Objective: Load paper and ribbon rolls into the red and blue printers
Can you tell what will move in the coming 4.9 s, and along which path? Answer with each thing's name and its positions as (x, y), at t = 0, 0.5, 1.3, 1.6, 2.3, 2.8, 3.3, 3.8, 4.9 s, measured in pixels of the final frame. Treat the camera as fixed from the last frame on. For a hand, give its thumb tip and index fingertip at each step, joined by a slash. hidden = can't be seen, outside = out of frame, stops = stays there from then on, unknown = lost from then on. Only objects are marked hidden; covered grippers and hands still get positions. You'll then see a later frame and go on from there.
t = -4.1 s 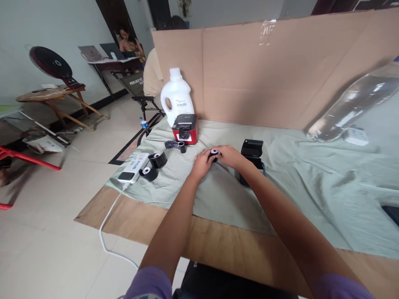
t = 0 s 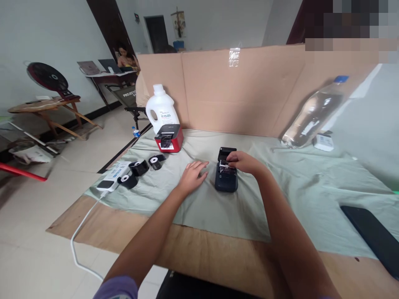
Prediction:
left hand: (207, 173)/(209, 164) (215, 178)/(218, 167) (219, 179)/(222, 173) (222, 180)/(223, 175) (219, 176)/(221, 166) (219, 176)/(222, 169) (219, 176)/(223, 167) (219, 176)/(222, 168) (221, 169)/(219, 161)
right hand: (229, 165)/(226, 163) (231, 166)/(226, 164) (235, 151)/(233, 145) (234, 155)/(231, 153) (235, 170)/(233, 163) (235, 173)/(231, 164) (233, 171)/(232, 167) unknown

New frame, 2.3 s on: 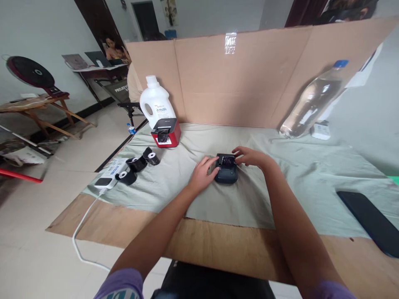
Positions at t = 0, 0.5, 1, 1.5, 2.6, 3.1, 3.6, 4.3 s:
blue printer: (226, 169) (226, 169) (226, 170) (226, 170) (225, 169) (223, 167) (267, 150) (289, 143)
left hand: (218, 168)/(220, 158) (218, 168)/(221, 162) (218, 168)/(222, 159) (218, 168)/(221, 161) (220, 161)/(218, 154) (215, 162)/(218, 159) (218, 166)/(221, 167) (221, 167)/(220, 174)

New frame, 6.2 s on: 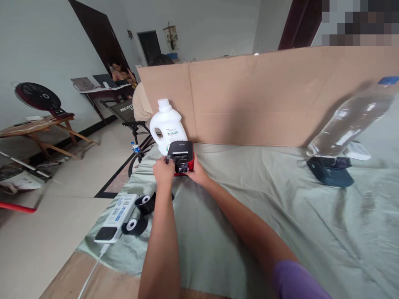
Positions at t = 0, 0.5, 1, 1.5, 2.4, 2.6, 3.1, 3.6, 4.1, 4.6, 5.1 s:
red printer: (181, 158) (244, 161) (272, 201) (270, 201) (269, 200) (269, 200) (269, 200) (270, 201) (270, 201) (269, 201) (272, 204)
left hand: (171, 160)/(169, 157) (236, 163)/(230, 151) (264, 217)/(250, 195) (263, 219)/(249, 197) (261, 217)/(253, 201) (261, 217)/(254, 200) (261, 216)/(254, 200) (260, 216)/(254, 200) (261, 217)/(255, 198) (261, 217)/(255, 202) (252, 200)/(253, 208)
right hand: (179, 172)/(188, 150) (246, 177)/(258, 153) (281, 225)/(296, 192) (279, 225)/(295, 194) (280, 225)/(291, 195) (281, 225)/(289, 198) stops

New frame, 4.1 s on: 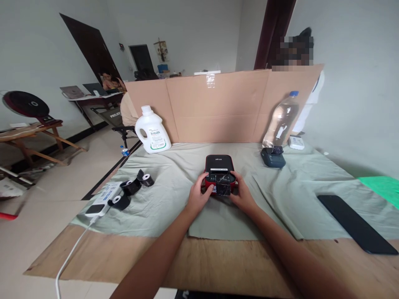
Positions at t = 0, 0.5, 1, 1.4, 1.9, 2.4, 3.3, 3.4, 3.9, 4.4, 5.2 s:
slim black ribbon roll: hidden hidden hidden hidden hidden hidden (220, 157) (220, 156) (210, 154) (205, 154) (204, 154)
left hand: (211, 185)/(209, 174) (212, 185)/(209, 177) (205, 174)/(207, 180) (205, 176)/(209, 177) (205, 176)/(209, 176) (204, 177)/(209, 175) (204, 176)/(209, 175) (202, 174)/(206, 174) (205, 158)/(206, 147) (201, 160)/(203, 145) (204, 155)/(209, 149)
right hand: (226, 191)/(230, 172) (226, 191)/(230, 172) (226, 191)/(230, 171) (227, 191)/(230, 171) (231, 165)/(225, 163) (222, 171)/(219, 170) (219, 157)/(221, 158) (216, 156)/(218, 156) (210, 157)/(210, 156) (207, 153)/(210, 159) (207, 150)/(208, 156)

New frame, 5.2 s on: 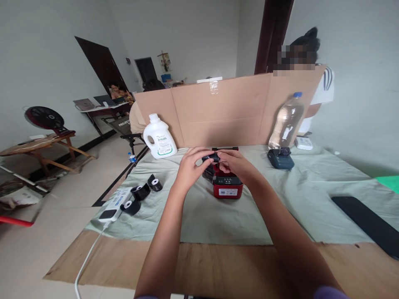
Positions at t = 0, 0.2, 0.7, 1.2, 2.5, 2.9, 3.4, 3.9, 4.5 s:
slim black ribbon roll: (212, 158) (214, 158) (213, 156) (215, 155) (206, 155) (209, 155) (208, 157) (208, 168) (210, 170)
left hand: (212, 159)/(216, 153) (209, 157)/(214, 154) (211, 162)/(216, 159) (209, 162)/(203, 160) (208, 159)/(203, 155) (207, 154)/(201, 167) (210, 165)/(209, 151) (212, 183)/(215, 158) (214, 183)/(210, 171)
right hand: (215, 153)/(216, 160) (217, 153)/(217, 157) (217, 153)/(219, 160) (220, 149)/(221, 157) (214, 154)/(211, 157) (212, 162)/(210, 151) (212, 162)/(210, 154) (213, 168)/(208, 165) (216, 165)/(209, 155)

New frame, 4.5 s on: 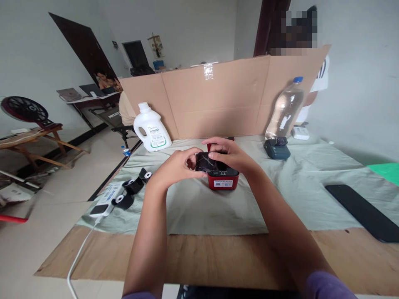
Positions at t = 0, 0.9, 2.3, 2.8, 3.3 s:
black roll with white core: (147, 175) (147, 175) (147, 175) (155, 172) (167, 168)
slim black ribbon roll: (203, 161) (204, 153) (149, 165) (153, 163) (153, 163)
left hand: (208, 175)/(204, 162) (194, 142)/(206, 152) (175, 162)/(179, 161) (170, 163)/(177, 163) (177, 152)/(190, 157)
right hand: (210, 155)/(202, 145) (210, 153)/(201, 145) (145, 169)/(140, 160) unknown

